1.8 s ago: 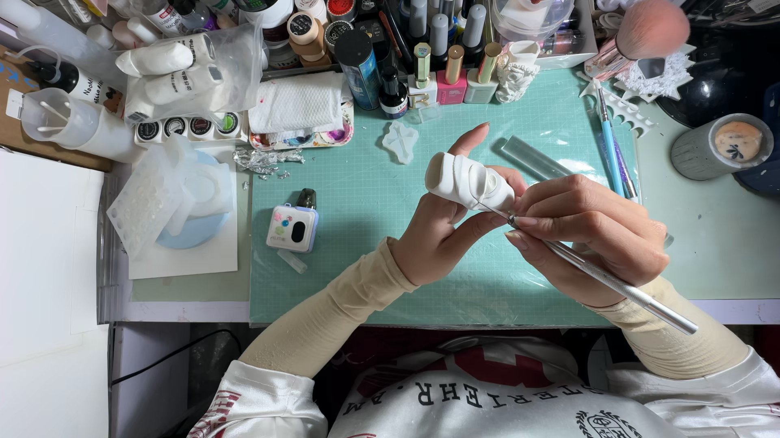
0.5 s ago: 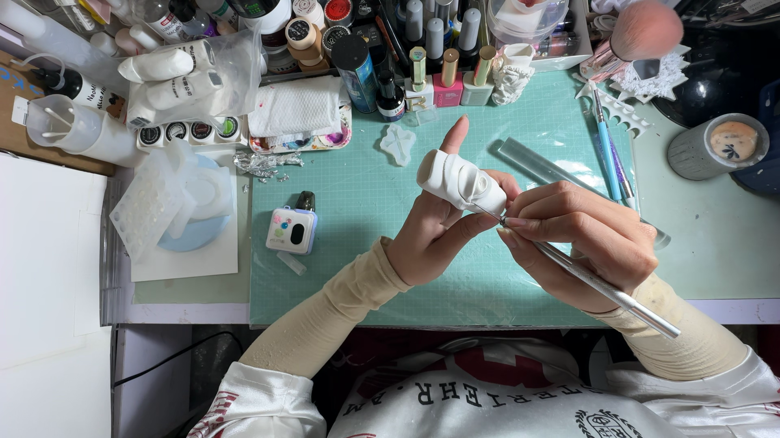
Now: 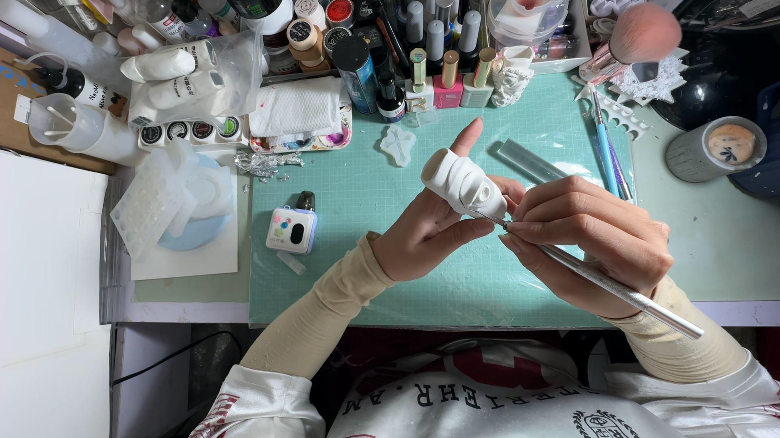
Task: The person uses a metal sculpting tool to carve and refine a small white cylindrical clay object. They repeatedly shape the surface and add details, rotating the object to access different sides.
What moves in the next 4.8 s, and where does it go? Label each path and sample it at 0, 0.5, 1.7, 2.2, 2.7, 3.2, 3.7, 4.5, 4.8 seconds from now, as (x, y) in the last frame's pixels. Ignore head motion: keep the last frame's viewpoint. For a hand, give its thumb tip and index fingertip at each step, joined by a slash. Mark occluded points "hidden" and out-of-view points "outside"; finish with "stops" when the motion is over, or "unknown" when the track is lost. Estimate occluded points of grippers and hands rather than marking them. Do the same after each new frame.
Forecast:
white clay cylinder with sculpted eye: (463, 186) (464, 187) (466, 188) (470, 193) (470, 199) (470, 203) (471, 206) (485, 209) (492, 196)
silver metal craft knife: (597, 277) (604, 274) (623, 262) (632, 257) (640, 255) (640, 253) (643, 253) (641, 223) (588, 214)
left hand: (493, 225)/(472, 124) (490, 229)/(482, 138) (482, 234)/(493, 158) (481, 242)/(499, 165) (478, 244)/(496, 171) (477, 249)/(502, 171) (475, 253)/(504, 174) (488, 256)/(498, 141) (494, 238)/(488, 138)
right hand: (502, 232)/(524, 226) (503, 237)/(530, 229) (512, 235)/(534, 227) (519, 240)/(536, 230) (523, 237)/(550, 235) (528, 241)/(548, 239) (534, 242)/(550, 241) (567, 164)/(553, 120) (528, 187)/(523, 140)

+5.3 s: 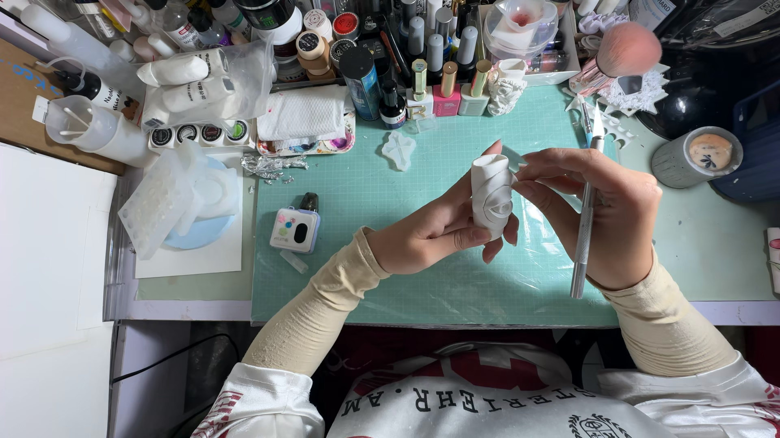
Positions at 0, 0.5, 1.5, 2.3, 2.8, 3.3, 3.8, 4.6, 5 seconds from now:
white clay cylinder with sculpted eye: (491, 196) (490, 196) (488, 179) (457, 156) (472, 177) (467, 175) (466, 174) (503, 199) (499, 198)
silver metal craft knife: (587, 201) (616, 202) (560, 305) (594, 184) (566, 278) (556, 273) (542, 270) (595, 241) (587, 247)
thin strip of white clay: hidden (517, 190) (491, 230) (526, 181) stops
left hand: (489, 236)/(497, 145) (484, 234)/(508, 164) (488, 213)/(485, 157) (448, 196)/(482, 133) (469, 218)/(474, 140) (472, 219)/(465, 140) (475, 214)/(468, 140) (479, 226)/(517, 169) (478, 225)/(508, 168)
right hand: (521, 184)/(535, 156) (539, 187)/(555, 160) (495, 267)/(502, 265) (542, 153)/(548, 135) (509, 265)/(546, 245) (502, 255)/(534, 240) (488, 246)/(525, 231) (548, 256)/(570, 207) (542, 265)/(559, 211)

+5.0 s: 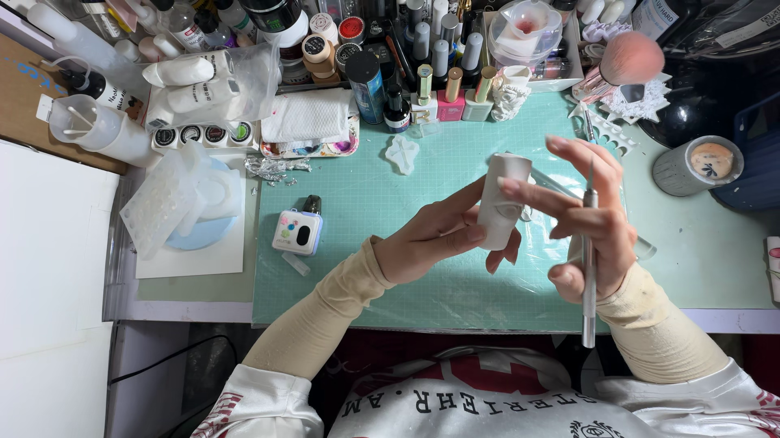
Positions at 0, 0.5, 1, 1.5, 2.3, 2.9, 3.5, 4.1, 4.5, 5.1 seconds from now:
white clay cylinder with sculpted eye: (502, 203) (493, 203) (501, 207) (503, 210) (505, 212) (506, 216) (507, 221) (494, 199) (467, 163) (480, 174)
silver metal craft knife: (590, 253) (679, 219) (643, 227) (640, 227) (641, 227) (640, 222) (642, 218) (697, 190) (625, 232) (561, 242)
left hand: (480, 230)/(511, 173) (492, 243)/(477, 144) (495, 248)/(486, 151) (495, 249)/(488, 152) (495, 251)/(493, 153) (492, 249)/(500, 157) (487, 252)/(506, 165) (479, 237)/(489, 137) (475, 203)/(441, 116) (480, 211)/(453, 119)
right hand: (544, 270)/(561, 217) (663, 214)/(632, 223) (594, 237)/(583, 240) (587, 236)/(575, 242) (585, 235)/(579, 235) (571, 231)/(578, 230) (573, 231)/(579, 230) (659, 174)/(654, 184) (607, 209)/(590, 175) (530, 239)/(537, 213)

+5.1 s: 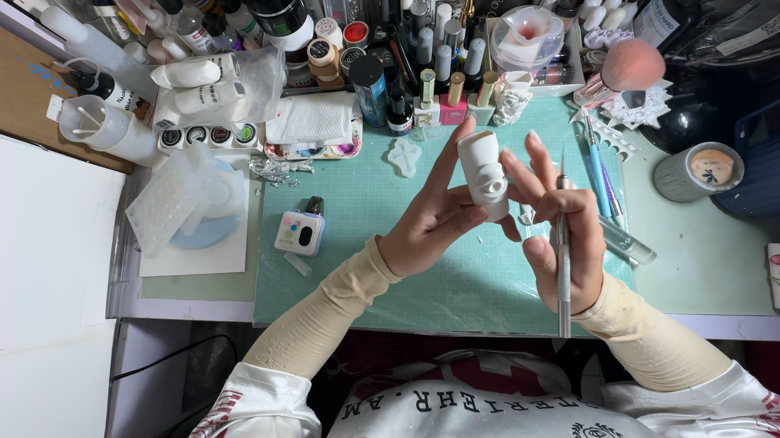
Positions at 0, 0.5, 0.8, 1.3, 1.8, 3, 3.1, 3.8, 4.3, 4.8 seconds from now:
white clay cylinder with sculpted eye: (484, 176) (498, 178) (502, 179) (377, 93) (365, 92) (397, 101) (398, 100) (388, 99) (272, 93) (285, 96)
silver metal craft knife: (564, 243) (589, 212) (596, 219) (491, 242) (519, 287) (620, 175) (597, 182) (583, 146) (423, 183) (416, 197)
thin strip of white clay: (526, 214) (526, 214) (526, 214) (526, 214) (526, 214) (567, 170) (560, 177) (558, 141) (400, 177) (390, 173)
left hand: (484, 213)/(458, 123) (476, 206)/(490, 139) (483, 207)/(493, 139) (404, 129)/(332, 57) (397, 125)/(329, 56) (424, 135)/(371, 64) (424, 134)/(371, 63) (411, 128)/(357, 58) (296, 115)/(222, 63) (313, 124)/(233, 63)
right hand: (534, 240)/(540, 215) (566, 222)/(567, 182) (581, 226)/(557, 133) (473, 234)/(452, 212) (499, 279)/(479, 265) (589, 162)/(594, 149) (575, 168)/(568, 160) (565, 138)/(551, 116) (405, 191)/(395, 180) (404, 175)/(430, 170)

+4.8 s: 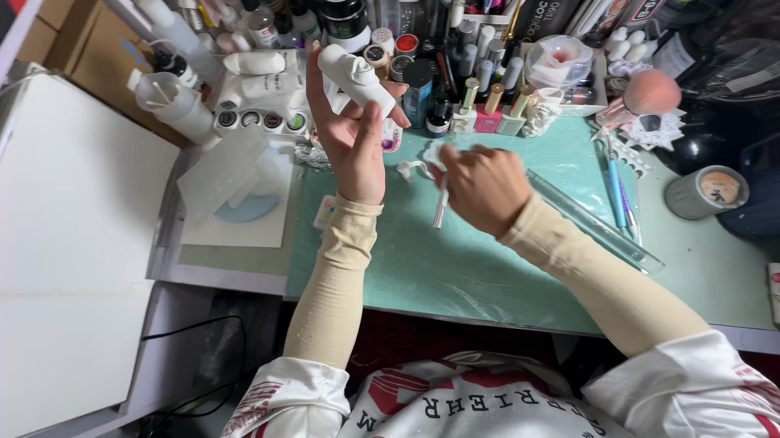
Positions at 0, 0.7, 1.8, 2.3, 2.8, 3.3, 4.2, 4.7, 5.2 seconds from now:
white clay cylinder with sculpted eye: (356, 82) (471, 136) (521, 204) (524, 225) (525, 236) (522, 234) stops
silver metal craft knife: (442, 195) (519, 179) (511, 180) stops
purple silicone-tipped sculpting pen: (628, 206) hidden hidden (594, 187) (576, 193) (582, 203) (573, 202) (569, 202) (573, 208)
left hand: (379, 106)/(316, 51) (495, 182)/(462, 94) (530, 244)/(526, 176) (532, 260)/(527, 194) (522, 273)/(531, 197) (520, 268)/(531, 202) (517, 265)/(531, 198) (518, 255)/(528, 198) (522, 249)/(523, 199)
right hand: (436, 171)/(459, 170) (555, 169)/(555, 139) (639, 217)/(639, 220) (574, 189)/(582, 203) (562, 194)/(574, 209) (569, 204)/(578, 216) (547, 203)/(564, 214) stops

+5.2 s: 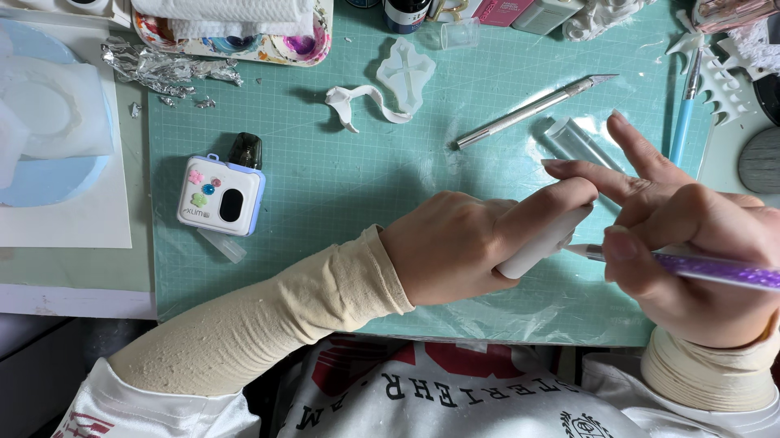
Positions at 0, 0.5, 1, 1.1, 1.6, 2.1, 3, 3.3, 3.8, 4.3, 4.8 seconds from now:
white clay cylinder with sculpted eye: (545, 243) (540, 243) (541, 244) (540, 244) (552, 229) (561, 233) (570, 244) (570, 242) (568, 238) (561, 226) (544, 203)
purple silicone-tipped sculpting pen: (703, 268) (696, 271) (700, 265) (698, 264) (736, 240) (767, 235) (735, 291) (756, 297) (743, 305) (736, 329) (725, 284)
left hand: (541, 260)/(575, 191) (535, 262)/(577, 183) (532, 267)/(581, 183) (530, 261)/(577, 184) (530, 252)/(597, 195) (548, 267)/(578, 200) (561, 317)/(587, 190) (560, 314)/(586, 183) (556, 308)/(583, 179) (555, 301)/(573, 160) (561, 293)/(543, 134)
right hand: (622, 221)/(644, 249) (607, 213)/(644, 253) (618, 207)/(642, 249) (616, 211)/(648, 254) (679, 193)/(695, 239) (736, 245)/(720, 231) (731, 274)/(671, 266) (747, 267)/(673, 269) (731, 276)/(672, 269) (696, 275)/(680, 269) (697, 283)/(671, 256)

